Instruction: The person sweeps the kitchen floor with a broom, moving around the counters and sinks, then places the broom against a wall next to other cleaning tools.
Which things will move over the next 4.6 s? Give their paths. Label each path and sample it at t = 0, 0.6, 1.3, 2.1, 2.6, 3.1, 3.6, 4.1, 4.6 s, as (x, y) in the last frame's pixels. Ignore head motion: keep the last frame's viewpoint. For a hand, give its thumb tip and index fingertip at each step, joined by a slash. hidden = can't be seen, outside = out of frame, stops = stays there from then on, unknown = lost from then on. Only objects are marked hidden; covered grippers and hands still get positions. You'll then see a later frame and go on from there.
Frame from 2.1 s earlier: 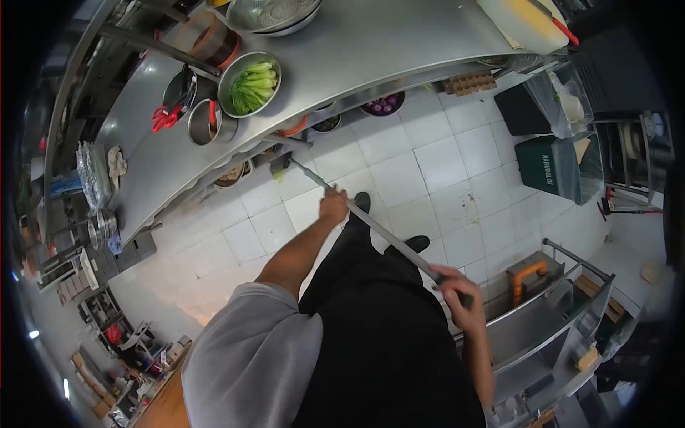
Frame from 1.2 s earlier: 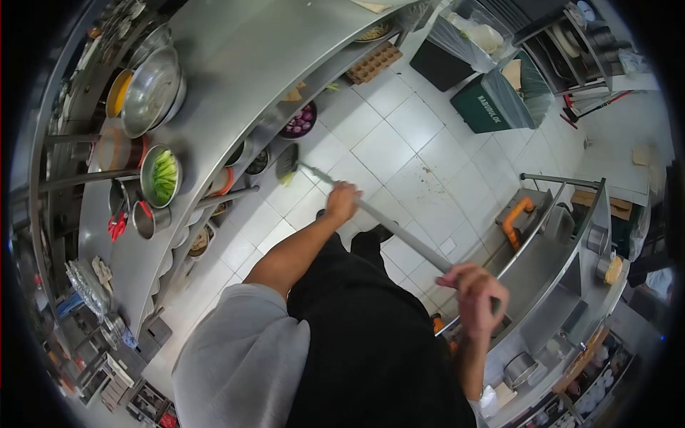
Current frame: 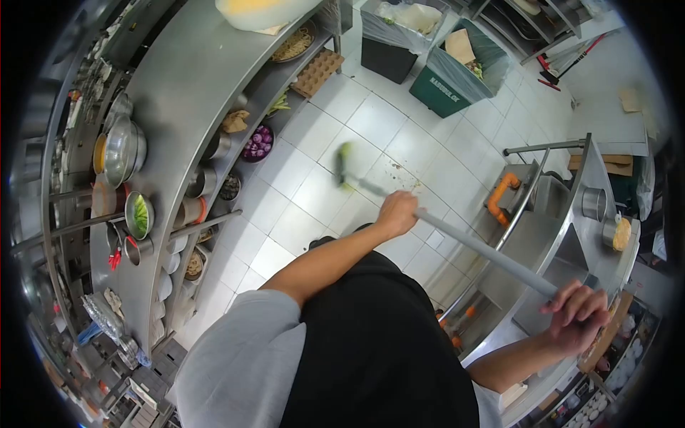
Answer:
grey-handled broom with green bristles: (426, 217) (359, 125) (399, 81) (423, 151) (410, 231) (470, 222) (456, 271) (438, 203) (371, 348)
left hand: (415, 209)/(409, 210) (341, 138)/(338, 137) (397, 105)/(390, 106) (409, 158)/(400, 156) (371, 220)/(365, 216) (443, 203)/(436, 202) (418, 258)/(415, 252) (428, 200)/(421, 196) (366, 315)/(367, 304)
right hand: (602, 308)/(574, 308) (461, 100)/(450, 115) (514, 68)/(490, 84) (526, 176)/(506, 201) (557, 276)/(534, 292) (564, 322)/(545, 325) (576, 405)/(562, 390) (433, 326)/(468, 336) outside

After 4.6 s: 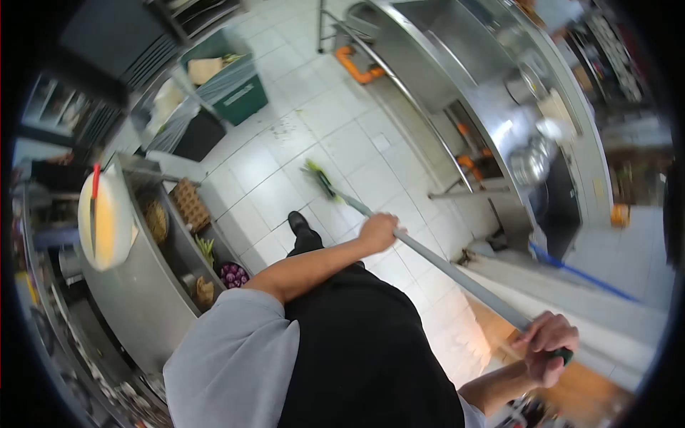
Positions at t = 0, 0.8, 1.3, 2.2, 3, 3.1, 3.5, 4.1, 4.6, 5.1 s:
grey-handled broom with green bristles: (415, 245) (401, 162) (498, 277) (531, 271) (407, 92) (424, 88) (404, 89) (465, 51) (382, 16) outside
left hand: (402, 236)/(392, 231) (377, 170)/(373, 167) (461, 288)/(459, 281) (498, 274)/(496, 270) (388, 120)/(385, 118) (408, 123)/(407, 121) (389, 128)/(381, 127) (445, 89)/(438, 88) (368, 54)/(360, 55) (311, 14)/(309, 17)
right hand: (555, 372)/(536, 363) (525, 205)/(498, 232) (601, 321)/(582, 335) (597, 315)/(586, 320) (538, 87)/(527, 112) (560, 70)/(552, 95) (513, 34)/(497, 62) (541, 2)/(535, 21) outside outside

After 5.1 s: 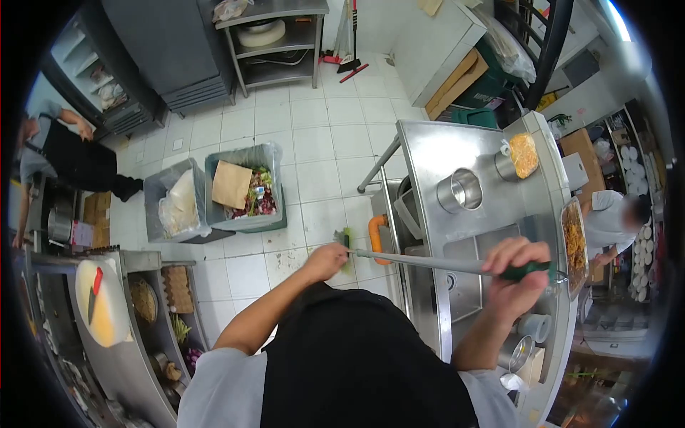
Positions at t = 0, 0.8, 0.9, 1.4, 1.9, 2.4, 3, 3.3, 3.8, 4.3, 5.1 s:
grey-handled broom with green bristles: (391, 258) (451, 23) (451, 14) (447, 19) (447, 17) outside (416, 17) (430, 14) (426, 22) (418, 18) (441, 28)
left hand: (346, 259)/(344, 256) outside outside outside outside outside (412, 40)/(409, 41) (423, 39)/(421, 40) (420, 54)/(417, 55) (409, 35)/(408, 33) (430, 54)/(428, 53)
right hand: (550, 293)/(518, 269) (515, 30)/(497, 28) (505, 16)/(487, 16) (480, 7)/(475, 13) (496, 10)/(490, 15) outside outside outside outside outside/(427, 2) outside

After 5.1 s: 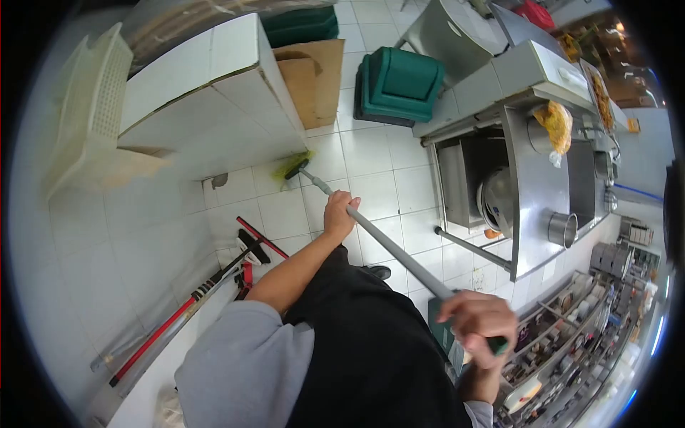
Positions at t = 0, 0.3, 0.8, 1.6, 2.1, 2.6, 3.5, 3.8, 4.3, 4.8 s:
grey-handled broom with green bristles: (369, 228) (422, 243) (447, 228) (462, 230) (473, 247) (426, 241) (414, 319) (481, 348) (479, 268) (512, 271)
left hand: (365, 205)/(357, 206) (410, 222)/(398, 222) (426, 205)/(418, 205) (442, 213)/(435, 209) (448, 238)/(450, 227) (407, 214)/(399, 212) (383, 283)/(380, 277) (458, 320)/(450, 315) (457, 242)/(451, 232) (484, 259)/(478, 252)
right hand: (458, 355)/(473, 348) (530, 391)/(514, 378) (555, 360)/(538, 358) (538, 303)/(524, 317) (547, 320)/(527, 327) (497, 353)/(494, 357) (465, 407)/(481, 398) outside/(536, 418) (518, 337)/(515, 343) (557, 368)/(551, 369)

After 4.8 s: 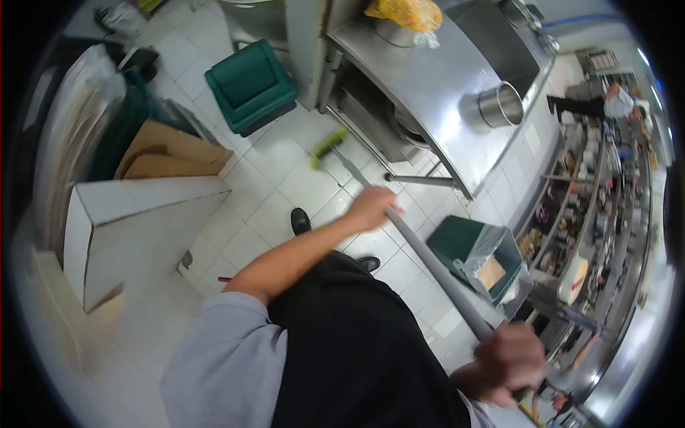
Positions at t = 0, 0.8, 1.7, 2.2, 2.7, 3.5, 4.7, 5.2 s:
grey-handled broom with green bristles: (405, 229) (453, 288) (476, 339) (479, 301) (443, 337) (311, 369) (370, 362) (370, 365)
bunch of long-handled cleaning tools with red squeegee: (224, 279) (224, 279) (224, 279) (224, 279) (224, 279) (224, 279) (224, 279) (213, 417)
left hand: (397, 211)/(385, 208) (420, 273)/(411, 265) (434, 328)/(433, 320) (437, 292)/(435, 286) (408, 326)/(408, 315) (293, 323)/(297, 323) (348, 363)/(351, 355) (353, 368)/(351, 361)
right hand: (477, 388)/(490, 370) (545, 387)/(531, 378) (544, 401)/(531, 396) (548, 361)/(525, 367) outside outside (203, 390)/(198, 380) (215, 422)/(206, 419)

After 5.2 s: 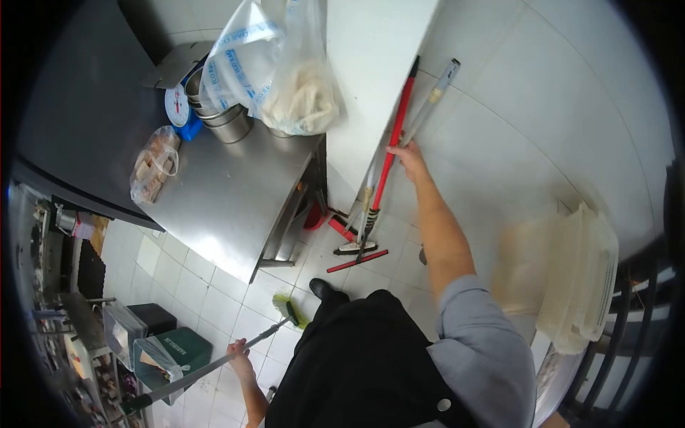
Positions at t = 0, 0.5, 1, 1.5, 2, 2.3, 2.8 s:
grey-handled broom with green bristles: (227, 358) (266, 351) (298, 348) (306, 345) (309, 356) (304, 351) (306, 350)
bunch of long-handled cleaning tools with red squeegee: (387, 163) (401, 168) (411, 149) (410, 141) (411, 146) (398, 137) (404, 141)
left hand: (237, 341)/(242, 344) (275, 328)/(278, 332) (304, 322)/(301, 325) (313, 319)/(310, 321) (314, 329)/(309, 331) stops
right hand: (384, 149)/(396, 135) (393, 143)/(396, 138) (407, 122)/(414, 116) (406, 124)/(408, 119) (408, 125)/(410, 120) (393, 122)/(397, 117) (421, 129)/(432, 120)

